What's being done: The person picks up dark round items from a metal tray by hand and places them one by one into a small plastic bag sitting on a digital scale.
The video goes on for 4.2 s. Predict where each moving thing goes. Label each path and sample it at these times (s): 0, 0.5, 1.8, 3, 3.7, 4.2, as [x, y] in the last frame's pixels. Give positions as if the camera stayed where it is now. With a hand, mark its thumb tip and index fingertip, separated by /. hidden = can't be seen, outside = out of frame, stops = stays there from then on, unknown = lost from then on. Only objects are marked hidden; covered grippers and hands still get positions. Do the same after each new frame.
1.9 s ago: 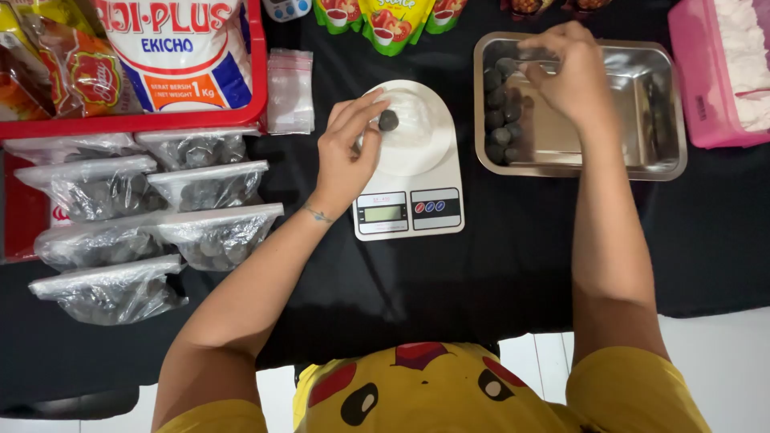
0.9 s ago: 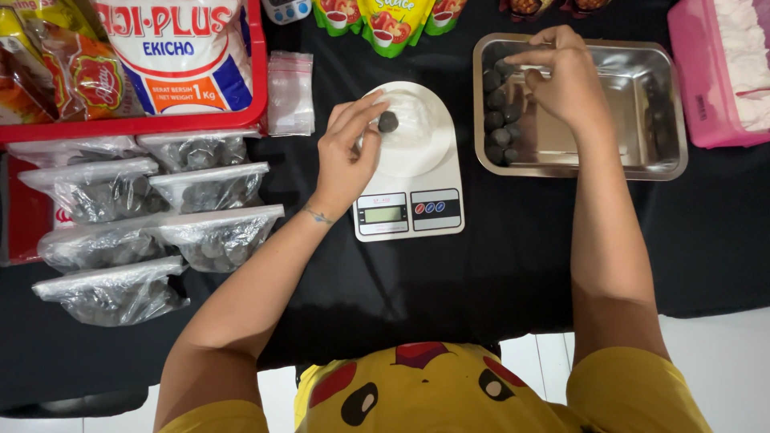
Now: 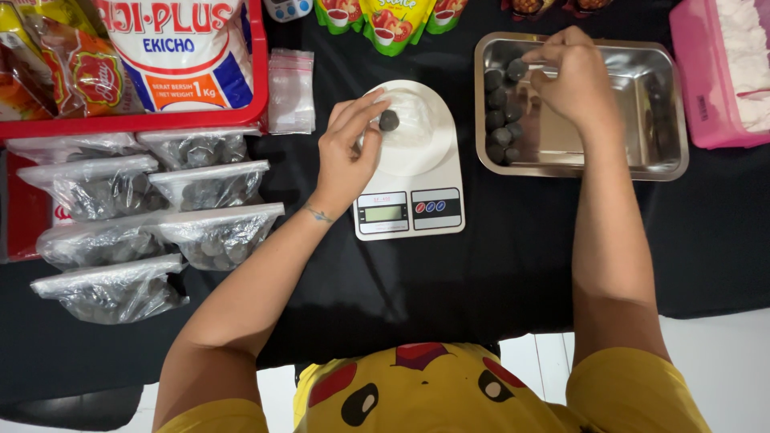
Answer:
dark round ball: [516, 70] [515, 70] [542, 46] [554, 32] stops
right hand: [537, 74]/[524, 58] [518, 85]/[519, 61] [534, 57]/[538, 28] [529, 51]/[571, 22] [519, 49]/[554, 16] [523, 44]/[554, 13]

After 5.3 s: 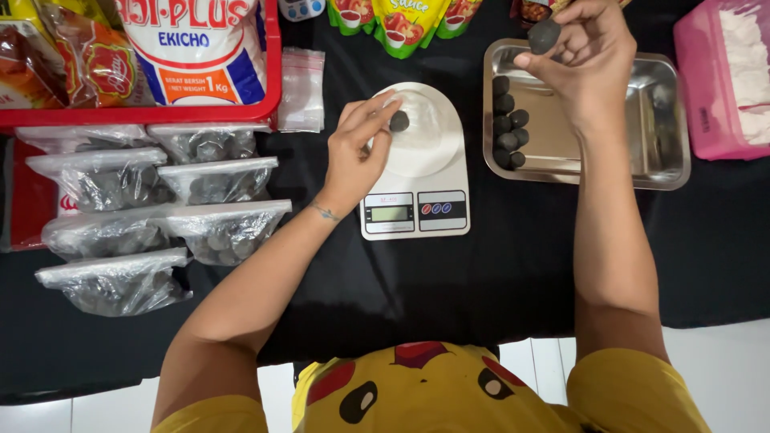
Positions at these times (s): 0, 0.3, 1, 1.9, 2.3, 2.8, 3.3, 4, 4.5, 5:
dark round ball: [544, 36] [543, 37] [517, 44] [498, 54] [467, 76] [440, 95] [418, 110] [406, 106] stops
right hand: [514, 54]/[562, 22] [512, 55]/[562, 25] [499, 63]/[524, 26] [485, 73]/[506, 41] [462, 87]/[470, 56] [438, 106]/[441, 78] [416, 119]/[419, 96] [404, 117]/[408, 99] [412, 111]/[407, 99] [400, 116]/[410, 96]

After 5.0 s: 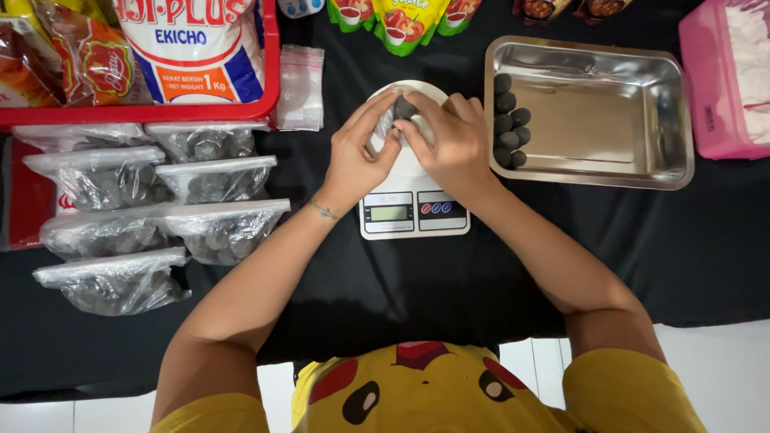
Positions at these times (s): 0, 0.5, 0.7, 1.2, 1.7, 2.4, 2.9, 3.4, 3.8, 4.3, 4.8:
dark round ball: [521, 135] [521, 135] [521, 135] [521, 135] [521, 135] [521, 135] [521, 135] [521, 135] [526, 134] [538, 132] [542, 129]
right hand: [400, 116]/[410, 96] [398, 120]/[406, 99] [398, 119]/[401, 93] [416, 103]/[415, 103] [435, 109]/[418, 105] [450, 91]/[447, 85] [562, 24]/[562, 26] [557, 111]/[545, 118] [537, 134]/[527, 132] [546, 131]/[533, 125] [534, 141]/[537, 121]

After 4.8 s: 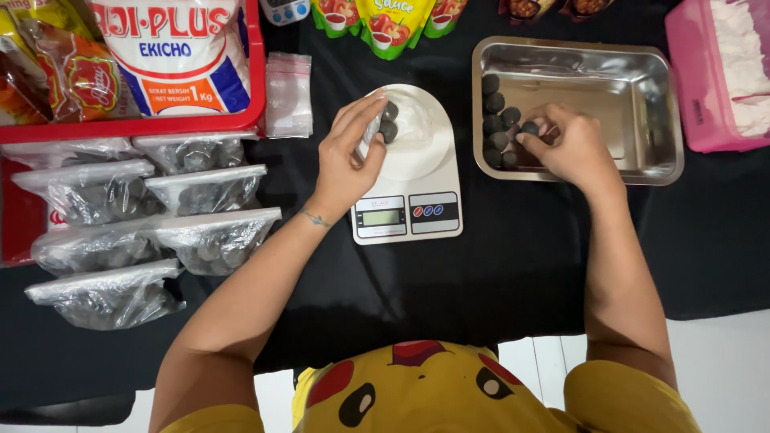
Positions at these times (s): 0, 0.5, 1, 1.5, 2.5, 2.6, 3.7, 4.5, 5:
dark round ball: [529, 130] [532, 128] [542, 116] [556, 102] [570, 90] [570, 90] [569, 88] stops
right hand: [524, 141]/[526, 121] [523, 140]/[528, 120] [530, 128]/[542, 108] [541, 108]/[559, 88] [553, 98]/[583, 72] [552, 98]/[581, 72] [551, 99]/[575, 79] [545, 101]/[568, 76] [544, 102]/[569, 74]

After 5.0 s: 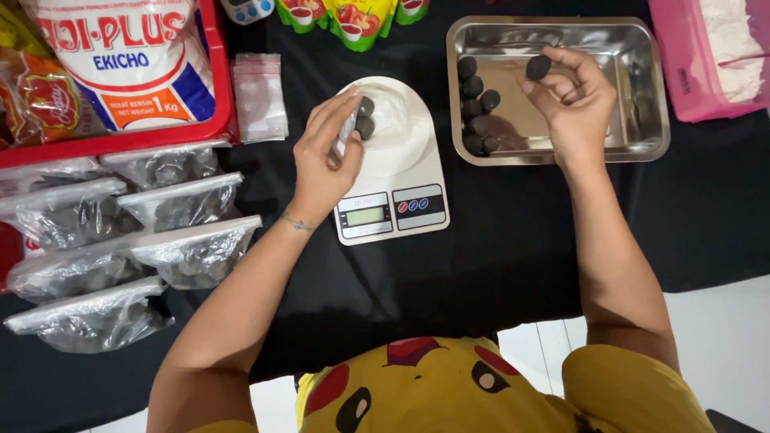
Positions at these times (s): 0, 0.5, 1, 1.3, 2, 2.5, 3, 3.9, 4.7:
dark round ball: [538, 67] [539, 68] [539, 67] [536, 68] [535, 78] [530, 75] [484, 66] [383, 121] [384, 104]
right hand: [522, 84]/[545, 53] [526, 81]/[547, 55] [544, 71]/[546, 57] [537, 77]/[544, 64] [520, 92]/[546, 70] [521, 87]/[538, 67] [471, 82]/[492, 52] [387, 132]/[380, 113] [404, 162]/[402, 161]

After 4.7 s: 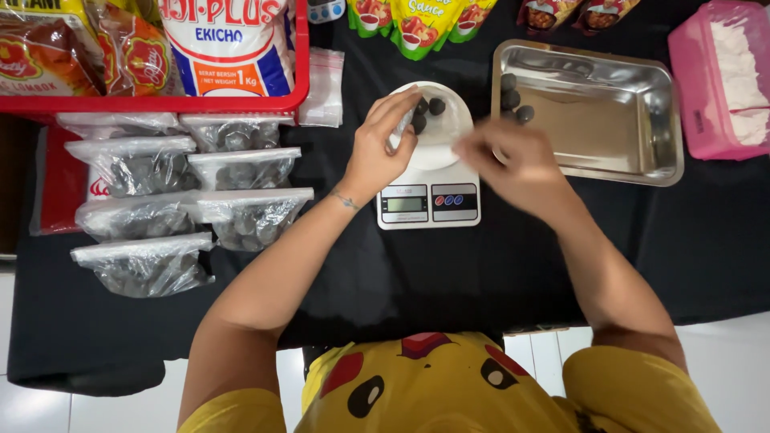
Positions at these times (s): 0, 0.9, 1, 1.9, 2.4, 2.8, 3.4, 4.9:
dark round ball: [525, 114] [525, 114] [525, 114] [525, 114] [525, 114] [525, 114] [525, 114] [541, 98]
right hand: [457, 151]/[455, 150] [482, 353]/[469, 354] [478, 348]/[466, 350] [494, 330]/[488, 337] [468, 339]/[464, 348] [474, 346]/[472, 357] [612, 126]/[631, 164] [531, 112]/[537, 82]

